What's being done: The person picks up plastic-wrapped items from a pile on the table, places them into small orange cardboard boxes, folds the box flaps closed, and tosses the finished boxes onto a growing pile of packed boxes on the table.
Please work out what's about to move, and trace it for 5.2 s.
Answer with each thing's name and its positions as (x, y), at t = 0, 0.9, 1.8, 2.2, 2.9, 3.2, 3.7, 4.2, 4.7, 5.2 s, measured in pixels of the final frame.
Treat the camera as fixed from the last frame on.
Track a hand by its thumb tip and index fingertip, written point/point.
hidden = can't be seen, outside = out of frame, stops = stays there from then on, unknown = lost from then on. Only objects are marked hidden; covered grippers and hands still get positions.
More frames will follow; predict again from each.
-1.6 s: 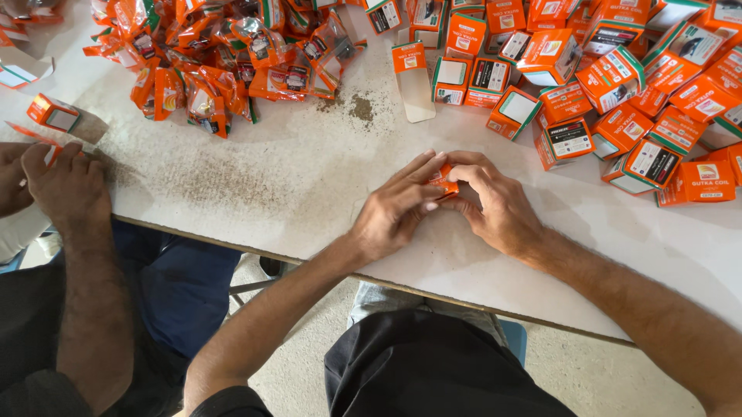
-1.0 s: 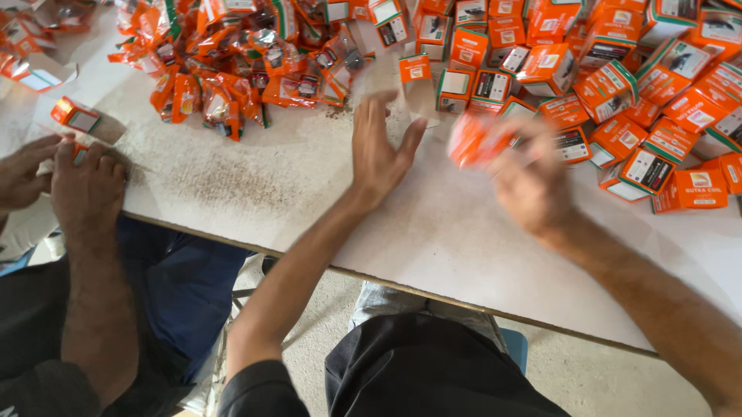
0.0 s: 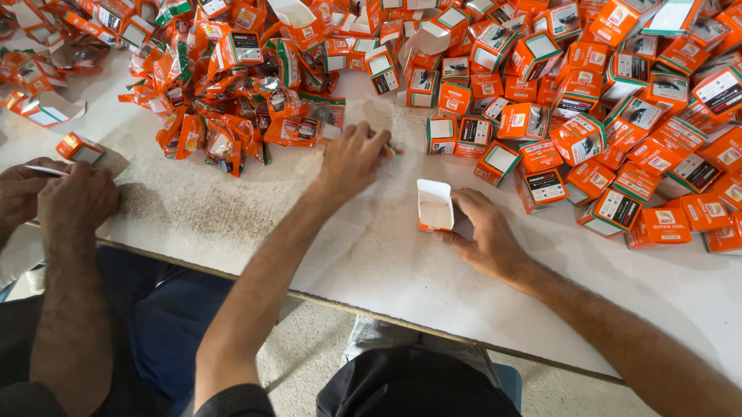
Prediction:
small orange cardboard box: (435, 211) (437, 217) (427, 215) (436, 216) (432, 224) (552, 94) hidden hidden hidden hidden
small orange cardboard box: hidden hidden hidden hidden hidden hidden (379, 108) (451, 196) (454, 221) (437, 213)
small orange cardboard box: hidden hidden hidden hidden hidden hidden (355, 64) (299, 194) (262, 181) (262, 181)
orange plastic-wrapped item: (383, 148) (443, 216) (424, 216) hidden hidden hidden hidden hidden hidden hidden
orange plastic-wrapped item: (322, 119) (322, 119) (322, 119) (322, 119) (322, 119) (322, 119) (322, 119) (322, 119) (363, 151) (434, 225)
left hand: (383, 160)/(385, 136) (437, 217)/(441, 203) (411, 209)/(428, 201) (423, 218)/(434, 197) (434, 251)/(435, 231) (406, 138)/(397, 112) (384, 118)/(365, 74) (396, 181)/(390, 148) (368, 159)/(364, 145) (431, 250)/(438, 232)
right hand: (434, 237)/(442, 197) (430, 244)/(441, 206) (445, 240)/(434, 204) (447, 237)/(445, 220) (443, 241)/(437, 210) (477, 177)/(530, 131) (439, 233)/(448, 189) (452, 210)/(466, 164) (436, 242)/(461, 179) (446, 245)/(443, 207)

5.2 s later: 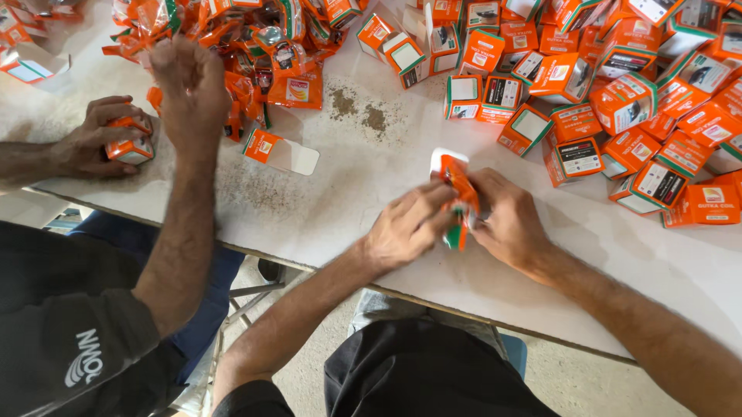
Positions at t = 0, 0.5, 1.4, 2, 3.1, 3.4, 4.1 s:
small orange cardboard box: (407, 59) (407, 59) (407, 59) (407, 59) (425, 119) (460, 174) (454, 185)
orange plastic-wrapped item: (458, 203) (454, 187) hidden hidden hidden hidden hidden
orange plastic-wrapped item: (297, 88) (297, 88) (297, 88) (297, 88) (297, 88) (297, 88) (371, 118)
left hand: (444, 222)/(455, 204) (451, 192)/(452, 177) (446, 176)/(449, 174) (448, 209)/(449, 191) (404, 130)/(404, 114) (356, 115)/(348, 97) (384, 130)/(372, 96)
right hand: (461, 217)/(460, 177) (448, 216)/(459, 171) (456, 211)/(455, 186) (449, 211)/(470, 179) (447, 199)/(481, 128) (448, 201)/(468, 150) (450, 212)/(461, 174)

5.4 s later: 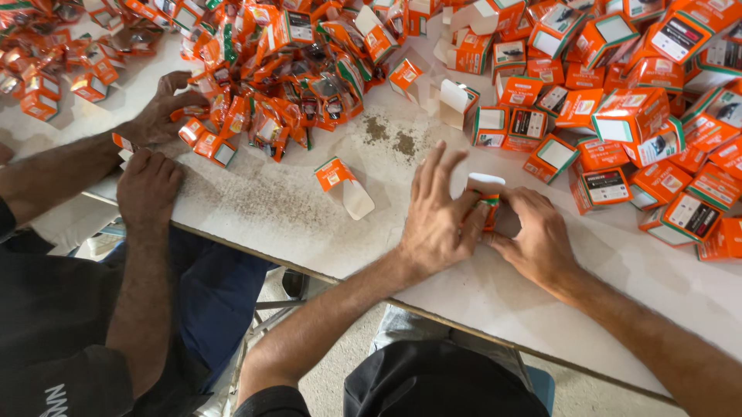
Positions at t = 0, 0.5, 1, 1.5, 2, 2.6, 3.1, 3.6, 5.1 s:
small orange cardboard box: (458, 103) (458, 103) (458, 103) (458, 103) (458, 103) (475, 138) (471, 197) (485, 201) (492, 203)
orange plastic-wrapped item: hidden hidden hidden hidden hidden hidden (366, 107) (445, 184) (483, 205)
left hand: (482, 211)/(487, 189) (474, 197)/(468, 196) (482, 207)/(481, 201) (479, 236)/(486, 214) (475, 239)/(488, 226) (457, 149)/(454, 141) (369, 121)/(355, 92) (442, 208)/(441, 176) (492, 203)/(472, 198)
right hand: (478, 235)/(491, 192) (474, 241)/(492, 203) (480, 235)/(488, 211) (485, 237)/(505, 202) (498, 235)/(499, 222) (482, 223)/(527, 158) (471, 227)/(481, 195) (478, 230)/(493, 199) (481, 232)/(511, 183)

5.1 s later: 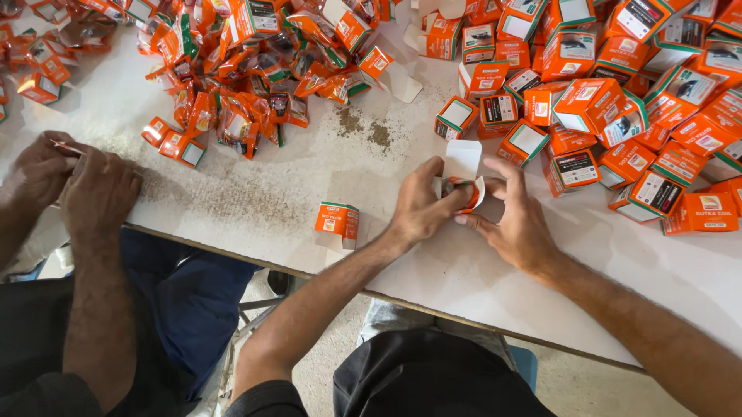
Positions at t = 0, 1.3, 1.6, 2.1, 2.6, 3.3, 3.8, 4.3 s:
small orange cardboard box: (337, 221) (337, 221) (337, 221) (337, 221) (384, 212) (450, 199) stops
orange plastic-wrapped item: (342, 87) (342, 87) (342, 87) (342, 87) (342, 87) (379, 150) (453, 203) (449, 197)
left hand: (468, 189)/(449, 185) (461, 226)/(459, 211) (455, 216)/(455, 199) (449, 225)/(450, 213) (395, 236)/(405, 207) (369, 166)/(379, 143) (440, 221)/(454, 189) (444, 193)/(432, 159)
right hand: (458, 219)/(486, 169) (458, 214)/(483, 185) (460, 214)/(478, 184) (470, 215)/(461, 193) (435, 242)/(450, 167) (447, 226)/(458, 185) (450, 223)/(458, 193) (449, 230)/(464, 179)

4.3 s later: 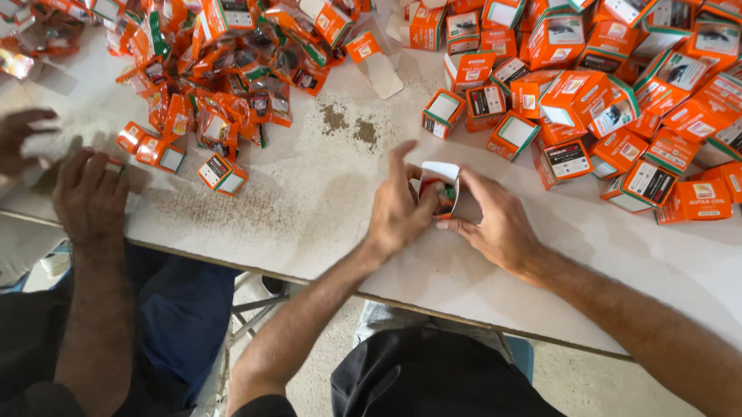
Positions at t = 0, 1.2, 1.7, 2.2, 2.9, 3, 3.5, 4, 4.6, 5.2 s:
small orange cardboard box: (437, 192) (439, 198) (556, 53) hidden hidden hidden hidden hidden hidden hidden
small orange cardboard box: (364, 49) (364, 49) (364, 49) (440, 166) (436, 175) (449, 183) (412, 167) (438, 170) (446, 176) (436, 186)
orange plastic-wrapped item: (272, 105) (272, 105) (272, 105) (272, 105) (385, 147) (404, 163) (438, 203) (390, 186) (454, 189) (431, 178)
left hand: (433, 188)/(419, 154) (438, 221)/(440, 203) (387, 141)/(394, 103) (449, 183)/(414, 144) (390, 157)/(378, 132) (411, 175)/(401, 148) (422, 213)/(412, 186) (394, 209)/(366, 179) (443, 198)/(449, 175) (425, 176)/(410, 147)
right hand: (440, 226)/(454, 173) (444, 217)/(460, 190) (494, 135)/(532, 100) (436, 209)/(452, 163) (439, 199)/(456, 160) (445, 206)/(447, 170) (442, 217)/(440, 174) (478, 175)/(475, 160) (450, 161)/(453, 160) (434, 210)/(439, 157)

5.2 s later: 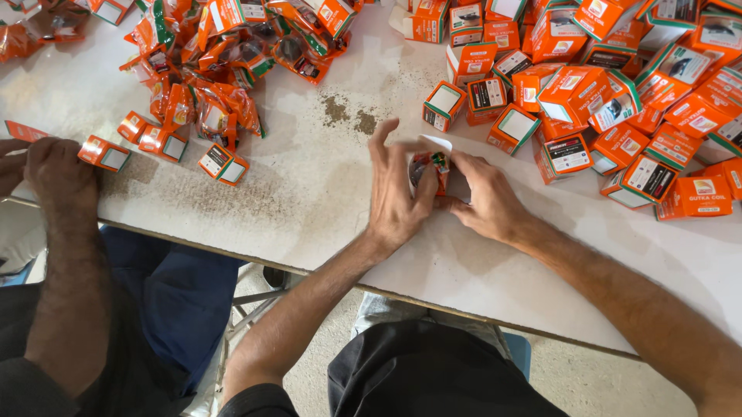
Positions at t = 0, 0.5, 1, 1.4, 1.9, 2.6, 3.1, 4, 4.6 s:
small orange cardboard box: (444, 105) (444, 105) (444, 105) (444, 105) (444, 105) (490, 76) hidden hidden hidden
small orange cardboard box: (512, 129) (512, 129) (512, 129) (512, 129) (512, 129) (531, 117) (571, 89) stops
small orange cardboard box: (487, 98) (487, 98) (487, 98) (487, 98) (487, 98) (527, 65) hidden hidden hidden
small orange cardboard box: (565, 155) (565, 155) (565, 155) (565, 155) (565, 155) (660, 184) (695, 173) (688, 178) (688, 178)
small orange cardboard box: (427, 22) (427, 22) (427, 22) (427, 22) (427, 22) (427, 22) (430, 19) (388, 34) hidden
left hand: (424, 169)/(410, 140) (424, 168)/(424, 163) (437, 175)/(432, 167) (431, 204)/(435, 174) (435, 213)/(441, 191) (521, 147)/(475, 43) (452, 24)/outside (508, 45)/outside (422, 22)/outside
right hand: (433, 204)/(439, 150) (437, 206)/(433, 167) (438, 206)/(443, 175) (445, 204)/(461, 173) (444, 206)/(450, 185) (519, 149)/(540, 102) (548, 134)/(580, 78) (539, 131)/(560, 84) (534, 129)/(554, 87)

